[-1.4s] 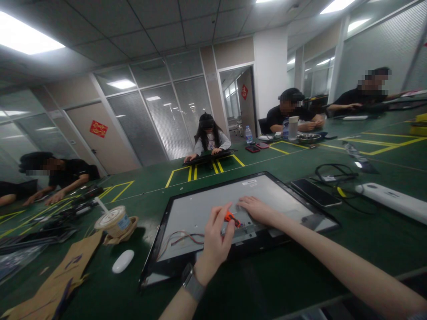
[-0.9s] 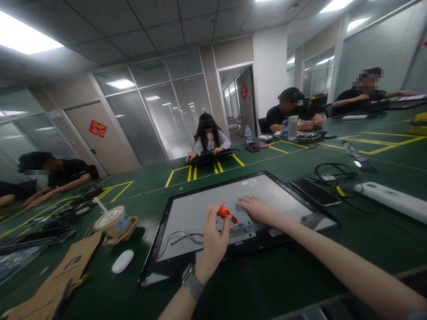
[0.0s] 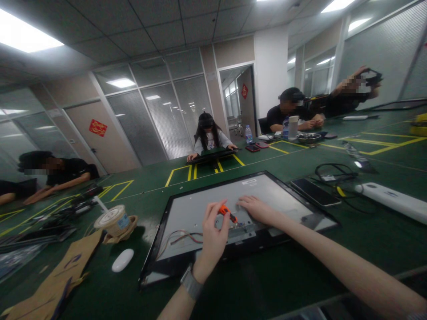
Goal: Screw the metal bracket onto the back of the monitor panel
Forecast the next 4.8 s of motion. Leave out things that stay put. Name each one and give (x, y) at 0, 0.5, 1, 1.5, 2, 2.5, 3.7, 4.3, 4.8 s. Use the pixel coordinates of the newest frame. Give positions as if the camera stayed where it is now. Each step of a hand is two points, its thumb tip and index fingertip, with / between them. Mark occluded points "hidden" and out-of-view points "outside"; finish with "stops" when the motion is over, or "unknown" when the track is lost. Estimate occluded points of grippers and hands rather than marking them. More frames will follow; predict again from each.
left hand: (226, 213)/(227, 202) (225, 212)/(226, 203) (225, 213)/(229, 201) (229, 215)/(231, 204) (233, 218)/(237, 209) (229, 217)/(235, 208) (230, 216)/(233, 210) (231, 218)/(232, 210) (231, 220)/(236, 210)

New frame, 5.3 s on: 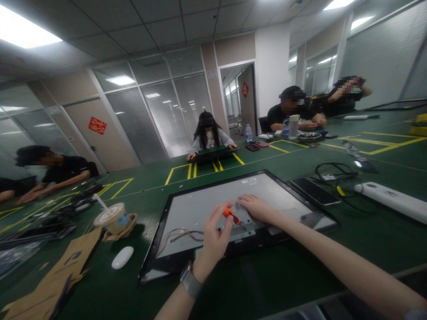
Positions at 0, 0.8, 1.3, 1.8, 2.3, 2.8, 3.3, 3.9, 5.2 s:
orange-handled screwdriver: (232, 215) (231, 214) (232, 213) (210, 210) (212, 210) (214, 210) stops
left hand: (230, 216)/(232, 203) (226, 213)/(230, 204) (230, 215)/(228, 199) (211, 202)/(206, 197) (215, 205)/(209, 200) (218, 207)/(213, 201) (215, 204)/(217, 204) (215, 204)/(218, 199) (211, 205)/(216, 200)

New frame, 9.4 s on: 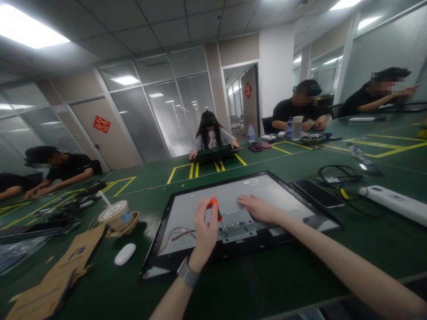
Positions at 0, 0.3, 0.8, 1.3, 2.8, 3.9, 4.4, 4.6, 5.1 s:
left hand: (214, 205)/(216, 198) (211, 205)/(216, 197) (211, 204)/(214, 195) (220, 206)/(218, 198) stops

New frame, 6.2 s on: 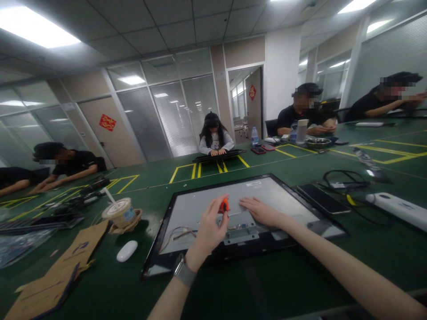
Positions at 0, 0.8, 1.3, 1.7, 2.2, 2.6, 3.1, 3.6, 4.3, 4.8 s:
orange-handled screwdriver: (225, 209) (225, 209) (223, 207) (224, 206) (234, 212) (234, 211) (233, 215) stops
left hand: (224, 213)/(229, 196) (226, 213)/(227, 197) (225, 211)/(224, 195) (227, 209)/(219, 195) (235, 214)/(226, 201) (233, 212)/(230, 200) (230, 211)/(232, 203) (228, 209)/(231, 202) (232, 214)/(234, 202) (232, 217)/(232, 206)

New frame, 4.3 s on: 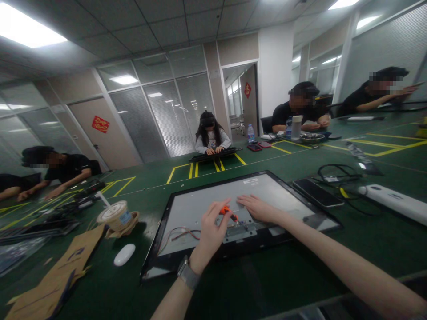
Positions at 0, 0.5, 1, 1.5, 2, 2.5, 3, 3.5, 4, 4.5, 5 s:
orange-handled screwdriver: (230, 214) (229, 215) (232, 213) (240, 214) (201, 197) (209, 214) (213, 216) stops
metal bracket: (238, 227) (238, 227) (238, 227) (238, 227) (238, 227) (238, 227) (234, 225) (232, 218) (232, 216) (232, 214) (234, 219)
left hand: (229, 212)/(231, 201) (230, 215)/(229, 204) (235, 212)/(231, 207) (240, 211)/(241, 209) (203, 197)/(199, 198) (208, 218)/(208, 216) (221, 238)/(223, 215) (219, 228)/(221, 209) (219, 224)/(222, 208) (218, 223)/(221, 207) (219, 231)/(221, 210)
right hand: (246, 208)/(235, 202) (247, 208)/(236, 202) (246, 207)/(236, 202) (246, 209)/(235, 203) (246, 207)/(235, 202) (245, 207)/(237, 204) (253, 233)/(240, 212) (249, 221)/(240, 205) (246, 217)/(237, 201) (246, 218)/(237, 202) (249, 225)/(239, 206)

